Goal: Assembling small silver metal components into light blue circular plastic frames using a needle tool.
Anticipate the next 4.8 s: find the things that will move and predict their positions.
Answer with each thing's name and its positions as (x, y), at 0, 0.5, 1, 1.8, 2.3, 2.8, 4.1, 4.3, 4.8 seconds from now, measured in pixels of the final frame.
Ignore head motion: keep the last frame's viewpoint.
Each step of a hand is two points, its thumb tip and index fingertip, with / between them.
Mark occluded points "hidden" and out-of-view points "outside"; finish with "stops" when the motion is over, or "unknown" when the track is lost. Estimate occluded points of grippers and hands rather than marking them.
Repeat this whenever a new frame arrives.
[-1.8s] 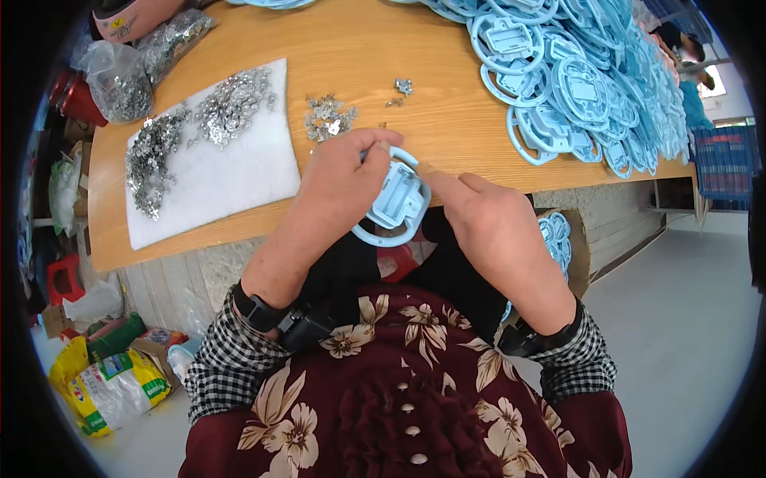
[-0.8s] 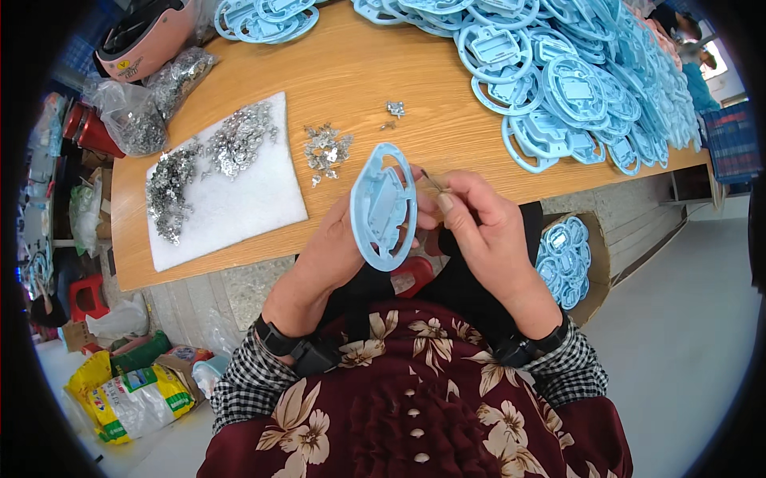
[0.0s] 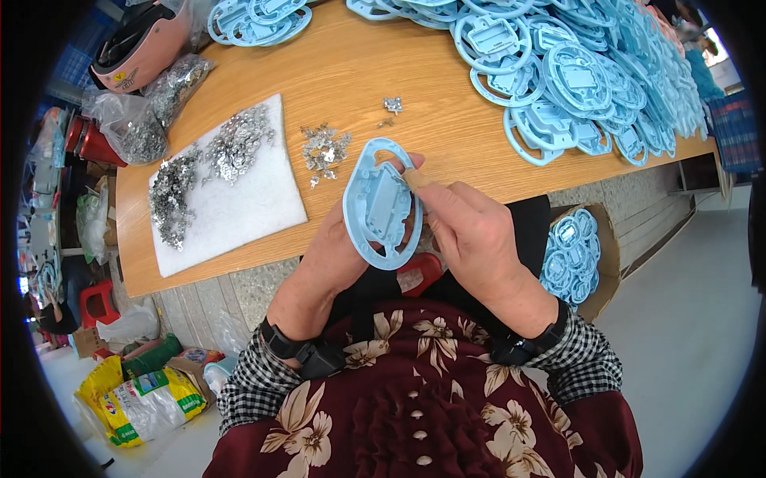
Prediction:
light blue circular plastic frame: (383, 203) (401, 197) (406, 242) (365, 272) (360, 221) (371, 225) (380, 218) stops
needle tool with dark handle: (419, 205) (433, 224) (395, 191) (349, 152) (405, 148) (415, 146) (393, 175) (405, 176) (424, 173)
small silver metal component: hidden hidden hidden hidden (381, 172) (387, 172) (386, 187) (393, 192) (406, 189)
left hand: (404, 198)/(404, 159) (400, 182)/(418, 161) (399, 227)/(399, 207) (361, 238)/(372, 243) (362, 178)/(364, 173) (374, 177)/(375, 177) (357, 171)/(375, 168) stops
right hand: (433, 213)/(415, 180) (409, 260)/(415, 206) (444, 225)/(439, 227) (355, 166)/(362, 158) (388, 176)/(403, 173) (398, 177)/(405, 173) (399, 194)/(406, 189) (403, 199)/(407, 189) (415, 197)/(420, 185)

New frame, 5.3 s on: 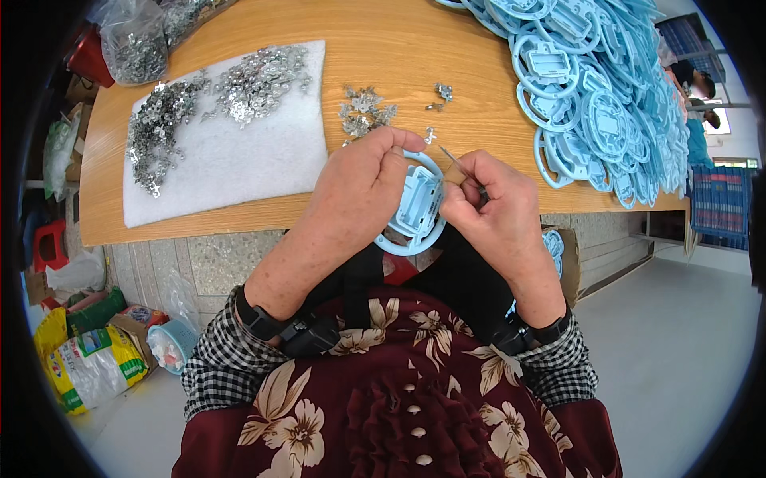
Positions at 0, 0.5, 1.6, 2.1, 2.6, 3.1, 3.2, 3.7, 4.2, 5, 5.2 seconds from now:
light blue circular plastic frame: (409, 203) (406, 204) (434, 219) (388, 199) (395, 203) (388, 259) (379, 264) (358, 247) (379, 229) (356, 227) (338, 237)
needle tool with dark handle: (464, 171) (432, 184) (500, 169) (470, 164) (464, 158) (437, 143) (401, 140) (409, 129) (436, 141) (448, 132) (440, 112)
small silver metal component: hidden hidden hidden hidden hidden hidden hidden (370, 145) (400, 166) (429, 137) hidden
left hand: (398, 146)/(411, 149) (399, 146)/(412, 147) (421, 195)/(428, 159) (404, 153)/(435, 178) (408, 164)/(431, 189) (367, 226)/(391, 201) (362, 233)/(382, 203) (351, 197)/(364, 180) (394, 170)/(389, 178) (343, 172)/(366, 170) (323, 182)/(347, 181)
right hand: (451, 192)/(457, 181) (444, 195)/(450, 192) (469, 178)/(456, 199) (426, 188)/(430, 155) (425, 185)/(432, 174) (414, 173)/(413, 155) (390, 157)/(387, 137) (385, 153)/(391, 139) (415, 170)/(423, 164) (435, 148)/(445, 148) (422, 136)/(434, 130)

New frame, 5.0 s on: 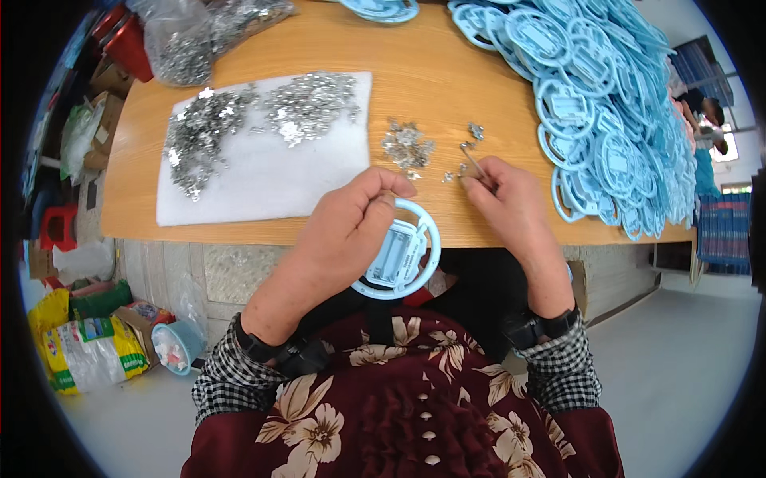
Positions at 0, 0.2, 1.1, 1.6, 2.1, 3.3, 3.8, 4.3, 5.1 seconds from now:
light blue circular plastic frame: (395, 250) (378, 258) (351, 265) (358, 245) (408, 229) (412, 234) stops
needle tool with dark handle: (479, 168) (475, 151) (358, 127) (403, 125) (453, 188) (429, 211) (422, 210) (444, 204) (480, 195)
small silver metal component: hidden hidden (339, 144) (375, 158) (416, 194) hidden hidden hidden hidden
left hand: (388, 199)/(407, 199) (369, 206)/(389, 207) (343, 214)/(366, 214) (337, 199)/(360, 190) (386, 183)/(408, 170) (393, 187)/(408, 174) (394, 188)/(407, 178) (391, 184)/(403, 177) (389, 183)/(406, 173)
right hand: (466, 183)/(475, 183) (457, 171)/(468, 167) (357, 142)/(356, 131) (382, 158)/(395, 162) (418, 202)/(423, 199) (461, 236)/(447, 213) (463, 231)/(445, 217) (456, 225)/(447, 215) (452, 214)/(454, 201)

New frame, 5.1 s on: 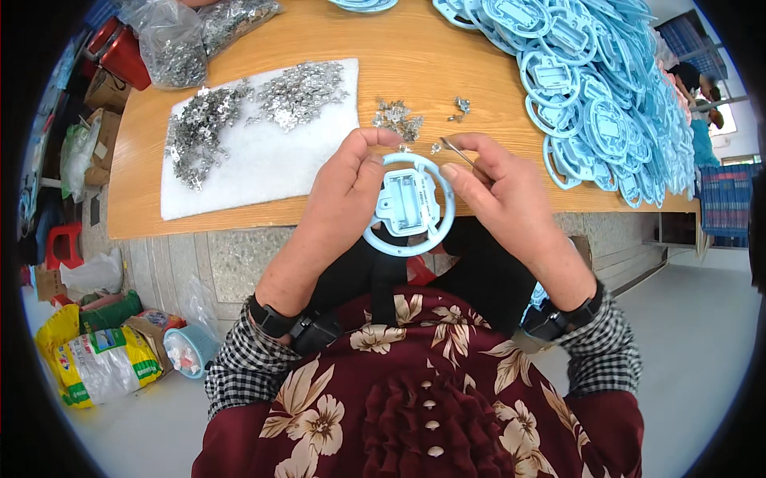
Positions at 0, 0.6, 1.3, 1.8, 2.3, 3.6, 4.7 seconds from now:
light blue circular plastic frame: (407, 204) (462, 203) (467, 203) (426, 189) (421, 192) hidden hidden
needle tool with dark handle: (464, 159) (491, 151) (514, 139) (484, 172) (505, 168) (576, 245) (552, 188)
light blue circular plastic frame: hidden hidden hidden hidden hidden outside (494, 201)
left hand: (376, 157)/(393, 147) (418, 177)/(435, 158) (441, 186)/(448, 149) (436, 179)/(459, 171) (430, 165)/(453, 154) (344, 18)/outside (476, 179)/(479, 177)
right hand: (438, 179)/(441, 168) (497, 164)/(472, 190) (498, 152)/(479, 148) (455, 182)/(458, 174) (474, 177)/(471, 173) (570, 248)/(568, 259) (534, 192)/(516, 180)

